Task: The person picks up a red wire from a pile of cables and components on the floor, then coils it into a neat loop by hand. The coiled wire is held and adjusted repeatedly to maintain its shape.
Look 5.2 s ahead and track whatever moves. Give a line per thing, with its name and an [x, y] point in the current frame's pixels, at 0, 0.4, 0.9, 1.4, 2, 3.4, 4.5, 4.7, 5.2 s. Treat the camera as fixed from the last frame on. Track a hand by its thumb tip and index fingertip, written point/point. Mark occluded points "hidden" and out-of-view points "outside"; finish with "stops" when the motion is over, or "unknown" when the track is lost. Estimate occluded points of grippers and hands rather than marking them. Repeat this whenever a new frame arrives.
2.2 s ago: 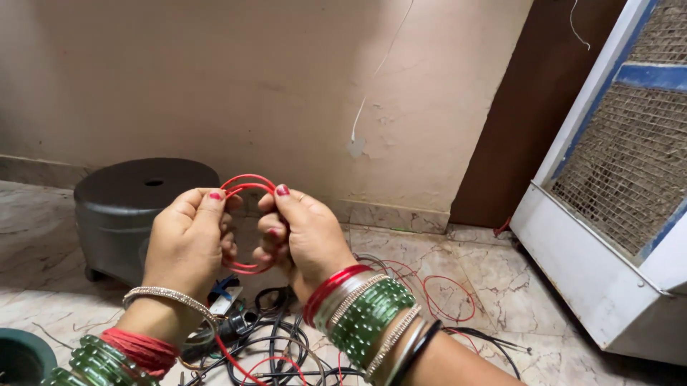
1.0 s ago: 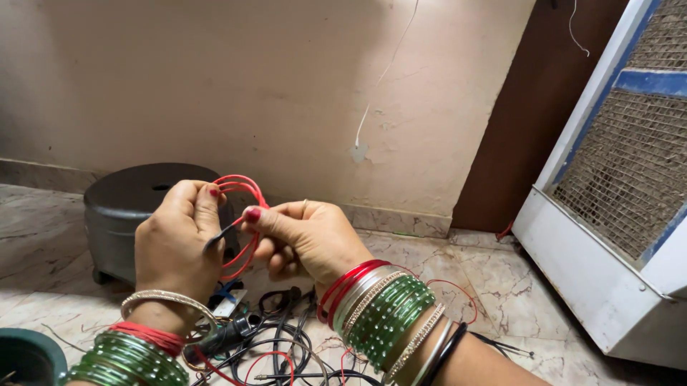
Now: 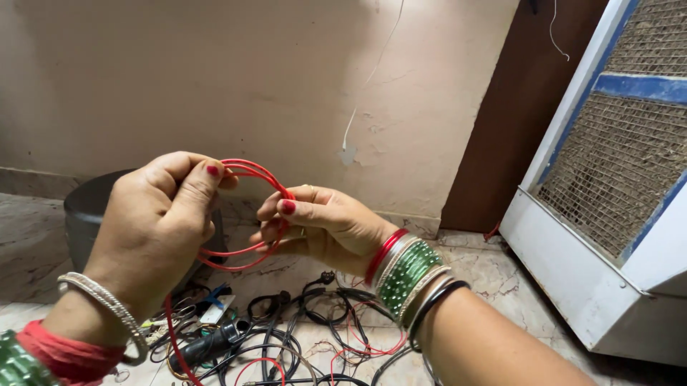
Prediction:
red wire with black connector ends: [264, 176] [252, 161] [257, 159] [235, 149] [256, 145] [244, 162] [253, 158] [257, 156] [263, 96]
left hand: [213, 170]/[233, 184] [193, 148]/[211, 167] [230, 158]/[233, 168] [184, 146]/[203, 160] [215, 143]/[230, 158] [185, 145]/[181, 149] [210, 154]/[213, 161] [203, 156]/[216, 166] [182, 129]/[215, 143]
right hand: [284, 202]/[266, 211] [281, 188]/[273, 197] [270, 174]/[286, 180] [266, 169]/[252, 182] [281, 170]/[299, 168] [283, 192]/[252, 197] [266, 175]/[268, 177] [278, 179]/[284, 179] [295, 148]/[304, 156]

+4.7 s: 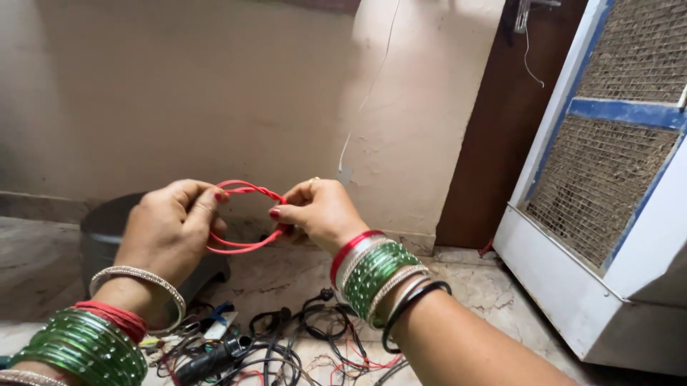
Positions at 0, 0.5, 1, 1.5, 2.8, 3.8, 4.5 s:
red wire with black connector ends: [258, 190] [263, 143] [267, 166] [280, 247] [299, 279] [291, 319] [301, 283]
left hand: [212, 191]/[222, 199] [197, 172]/[223, 182] [195, 166]/[226, 181] [262, 245]/[270, 264] [264, 310]/[275, 311] [279, 315]/[283, 322] [272, 302]/[281, 307]
right hand: [275, 209]/[281, 209] [289, 185]/[296, 190] [270, 228]/[277, 238] [303, 247]/[284, 272] [329, 289]/[314, 303] [308, 303]/[302, 312] [331, 282]/[325, 289]

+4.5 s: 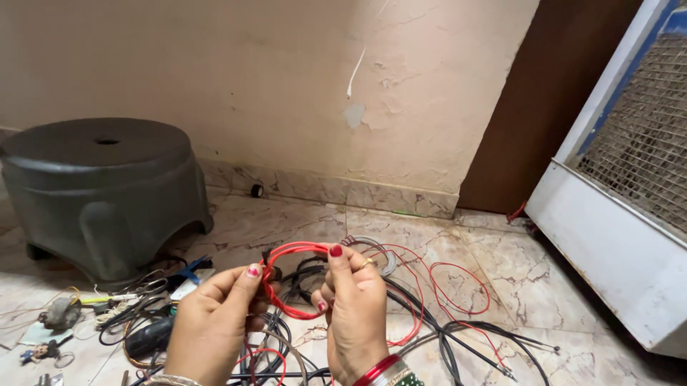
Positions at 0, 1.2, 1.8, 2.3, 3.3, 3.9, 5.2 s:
red wire with black connector ends: [295, 248] [283, 274] [293, 250] [265, 354] [273, 250] [274, 271] [287, 269]
left hand: [253, 271]/[267, 277] [257, 281]/[261, 282] [253, 267]/[265, 277] [269, 282]/[271, 276] [222, 265]/[252, 278] [258, 261]/[270, 284] [246, 280]/[251, 281]
right hand: [339, 250]/[330, 257] [315, 258]/[311, 290] [336, 254]/[316, 271] [286, 265]/[276, 309] [326, 260]/[300, 285] [299, 259]/[302, 301] [339, 244]/[294, 272]

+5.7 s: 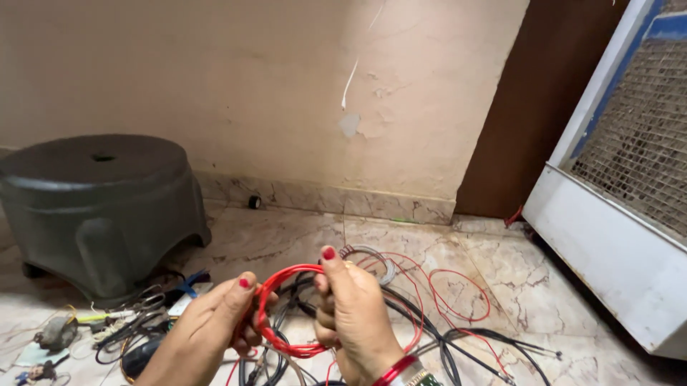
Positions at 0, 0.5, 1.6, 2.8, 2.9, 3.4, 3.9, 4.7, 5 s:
red wire with black connector ends: [292, 270] [311, 254] [301, 291] [310, 263] [308, 260] [294, 256] [301, 300] [317, 245] [304, 254]
left hand: [248, 279]/[263, 305] [256, 287]/[268, 289] [267, 298]/[270, 288] [251, 291]/[261, 304] [251, 282]/[258, 294] [247, 281]/[268, 294] [260, 301]/[254, 303] [244, 288]/[251, 283] [247, 279]/[242, 276]
right hand: [331, 252]/[327, 288] [366, 245]/[351, 275] [355, 245]/[311, 279] [354, 244]/[348, 283] [354, 244]/[345, 281] [350, 255]/[327, 291] [320, 261]/[292, 312] [384, 231]/[369, 259] [361, 237]/[349, 270]

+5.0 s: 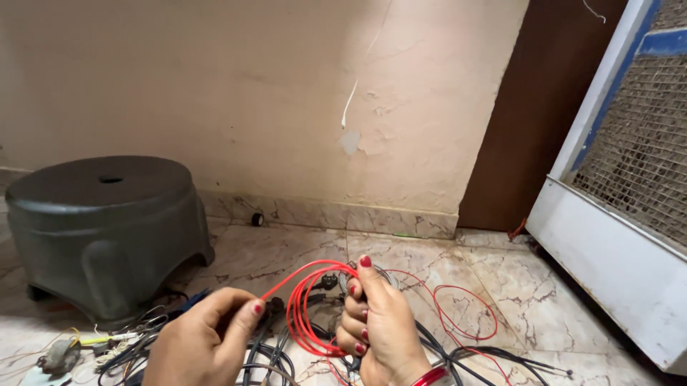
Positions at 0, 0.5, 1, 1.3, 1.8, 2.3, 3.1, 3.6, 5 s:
red wire with black connector ends: [313, 276] [311, 276] [288, 275] [289, 288] [293, 315] [295, 313] [318, 287] [312, 283] [310, 310]
left hand: [256, 302]/[251, 299] [268, 315]/[274, 310] [247, 308]/[271, 312] [250, 300]/[259, 303] [275, 315]/[283, 316] [264, 318]/[273, 316] [273, 317]/[285, 314] [293, 323]/[278, 307] [275, 314]/[279, 310]
right hand: [369, 258]/[359, 291] [373, 266]/[356, 296] [348, 283]/[320, 318] [335, 287]/[304, 324] [310, 286]/[308, 336] [326, 283]/[328, 322] [376, 272]/[361, 304] [375, 274]/[352, 310] [339, 287]/[340, 324]

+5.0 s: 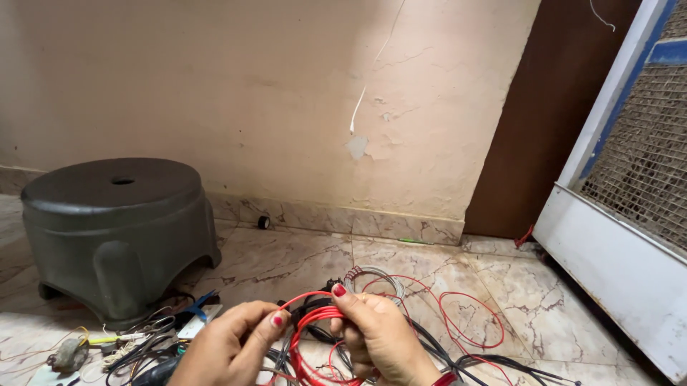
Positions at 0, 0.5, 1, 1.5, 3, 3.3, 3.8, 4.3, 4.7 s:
red wire with black connector ends: [316, 313] [323, 293] [325, 280] [325, 286] [296, 329] [296, 331] [289, 333] [298, 299] [301, 302]
left hand: [280, 317]/[285, 313] [279, 316]/[279, 312] [281, 316]/[291, 311] [284, 320]/[301, 323] [284, 332]/[278, 333] [284, 330]/[278, 336] [283, 331]/[275, 337] [272, 318]/[281, 301] [278, 322]/[281, 310]
right hand: [345, 291]/[346, 327] [361, 280]/[358, 310] [372, 277]/[357, 301] [377, 286]/[355, 312] [311, 303]/[308, 349] [311, 306]/[299, 349] [301, 325]/[302, 353] [327, 293]/[323, 319] [332, 292]/[328, 320]

